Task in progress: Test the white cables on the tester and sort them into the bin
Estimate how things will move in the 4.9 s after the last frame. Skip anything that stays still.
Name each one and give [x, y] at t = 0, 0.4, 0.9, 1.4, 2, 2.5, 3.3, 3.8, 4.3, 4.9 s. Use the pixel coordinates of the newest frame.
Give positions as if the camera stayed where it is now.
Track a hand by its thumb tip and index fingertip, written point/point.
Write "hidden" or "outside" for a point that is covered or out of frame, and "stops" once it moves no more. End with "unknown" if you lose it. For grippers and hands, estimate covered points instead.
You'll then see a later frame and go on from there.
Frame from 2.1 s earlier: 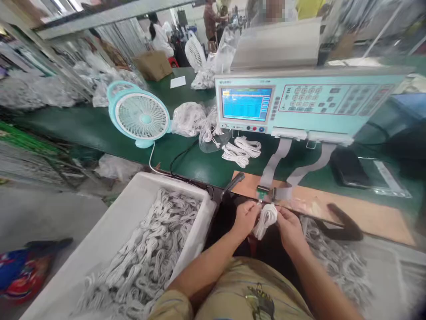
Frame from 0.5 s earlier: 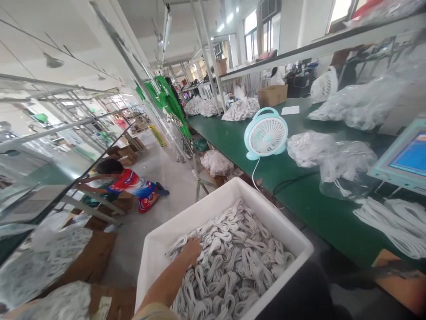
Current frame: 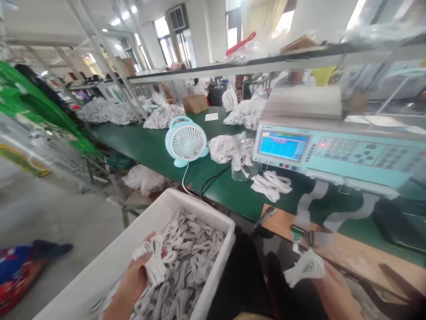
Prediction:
coiled white cable: hidden [299, 264] [298, 267] [297, 279] [298, 273] [300, 276] [299, 267] [299, 268] [297, 293] [271, 181]
coiled white cable: [156, 262] [262, 278] [292, 280] [290, 279] [292, 278] [291, 281] [287, 279] [294, 285] [291, 302] [270, 260]
coiled white cable: [144, 254] [255, 291] [285, 284] [284, 282] [286, 280] [285, 283] [280, 282] [287, 288] [284, 308] [261, 265]
left hand: [154, 249]/[155, 238] [275, 280]/[274, 259] [305, 254]/[300, 255] [306, 251]/[302, 255] [306, 249]/[301, 256] [304, 249]/[300, 254] [301, 249]/[298, 253] [304, 250]/[300, 255] [305, 270]/[298, 275] [261, 230]/[257, 232]

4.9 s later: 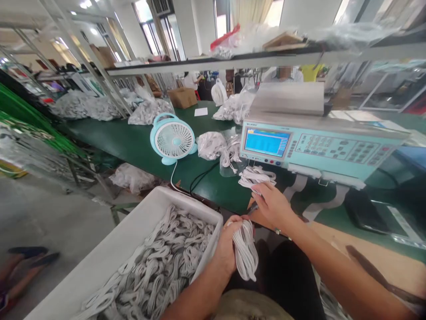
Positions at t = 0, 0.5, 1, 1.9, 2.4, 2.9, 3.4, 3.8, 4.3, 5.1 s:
coiled white cable: [248, 249] [304, 274] [314, 284] [299, 284] [288, 259] [291, 263] [286, 259] [284, 259] [284, 259] hidden
coiled white cable: [240, 254] [267, 278] [270, 273] [275, 265] [262, 273] [261, 269] [271, 273] [266, 274] [267, 271] [286, 315]
left hand: [241, 223]/[239, 225] [280, 260]/[288, 257] [309, 312]/[318, 314] [287, 266]/[290, 267] [278, 241]/[277, 251] [279, 241]/[278, 252] [281, 237]/[282, 244] [280, 233]/[280, 244] [282, 230]/[280, 244] [295, 265]/[301, 287]
right hand: [255, 197]/[251, 194] [302, 265]/[293, 267] [313, 272]/[297, 267] [296, 268]/[292, 274] [291, 246]/[288, 252] [291, 242]/[288, 248] [291, 241]/[284, 243] [291, 242]/[282, 240] [291, 241]/[284, 241] outside/[283, 318]

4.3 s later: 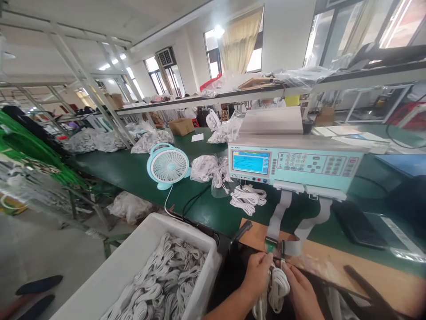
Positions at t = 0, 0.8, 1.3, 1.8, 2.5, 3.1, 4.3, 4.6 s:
coiled white cable: [260, 305] outside outside [279, 299] [284, 297] [282, 291] hidden hidden
left hand: [273, 253]/[274, 269] [295, 297]/outside outside [278, 308]/[284, 312] [274, 275]/[275, 282] [272, 262]/[275, 275] [197, 281]/[199, 261] [206, 277]/[209, 260]
right hand: [283, 265]/[278, 266] outside outside [285, 278]/[281, 283] [283, 270]/[282, 279] [283, 267]/[282, 275] unknown

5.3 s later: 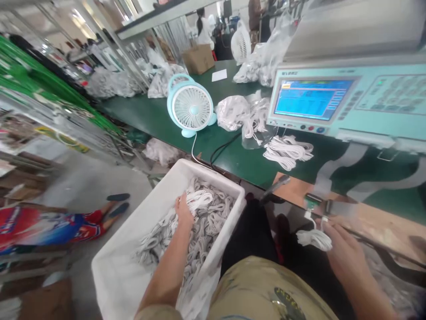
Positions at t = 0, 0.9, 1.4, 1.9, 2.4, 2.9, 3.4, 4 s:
coiled white cable: [314, 238] [322, 267] hidden hidden hidden hidden hidden hidden
coiled white cable: [202, 197] [304, 260] [363, 296] [340, 271] [335, 275] [328, 245] [321, 249] [319, 244]
coiled white cable: [194, 204] [297, 275] [350, 306] [320, 287] [304, 288] [322, 268] [312, 271] [308, 266]
left hand: [184, 193]/[185, 198] [315, 236]/[309, 244] [365, 283]/[353, 280] [344, 269]/[337, 250] [344, 272]/[350, 259] [333, 259]/[327, 239] [324, 262]/[316, 248] [319, 230]/[313, 235]
right hand: [321, 221]/[314, 222] [330, 244]/[329, 256] outside [347, 285]/[346, 274] [338, 281]/[331, 278] [342, 253]/[339, 253] [336, 253]/[332, 254] [328, 228]/[323, 233]

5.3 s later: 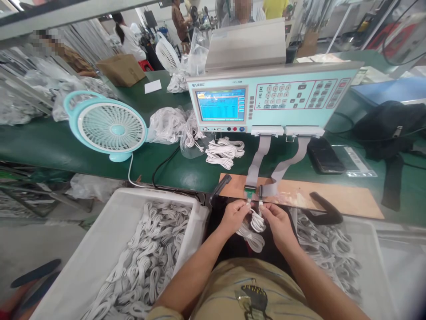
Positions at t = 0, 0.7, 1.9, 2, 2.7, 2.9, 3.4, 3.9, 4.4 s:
coiled white cable: [252, 237] [257, 236] [258, 239] [259, 239] [273, 256] [265, 250] [257, 254] [258, 251] [261, 232]
left hand: [250, 205]/[253, 213] [250, 204]/[252, 214] [252, 202]/[251, 211] [253, 204]/[254, 212] [280, 232]/[280, 233] [270, 238]/[268, 231] [263, 243]/[256, 231] [258, 245]/[253, 229] [262, 218]/[257, 221]
right hand: [261, 206]/[261, 212] [262, 206]/[261, 212] [259, 209]/[259, 213] [259, 213]/[261, 218] [280, 250]/[275, 251] [271, 247]/[268, 245] [267, 250]/[259, 250] [267, 253]/[261, 248] [263, 215]/[262, 217]

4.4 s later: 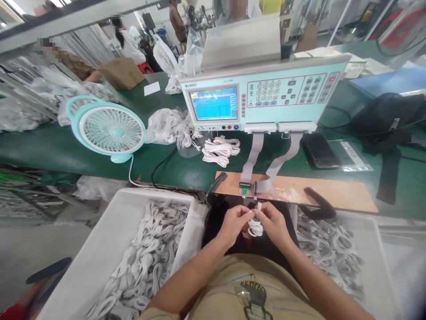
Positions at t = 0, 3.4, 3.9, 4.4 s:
coiled white cable: [255, 227] hidden hidden [242, 212]
bunch of coiled white cables: hidden [123, 286] [172, 262] [226, 235]
left hand: [255, 214]/[251, 217] [138, 269]/[131, 272] unknown

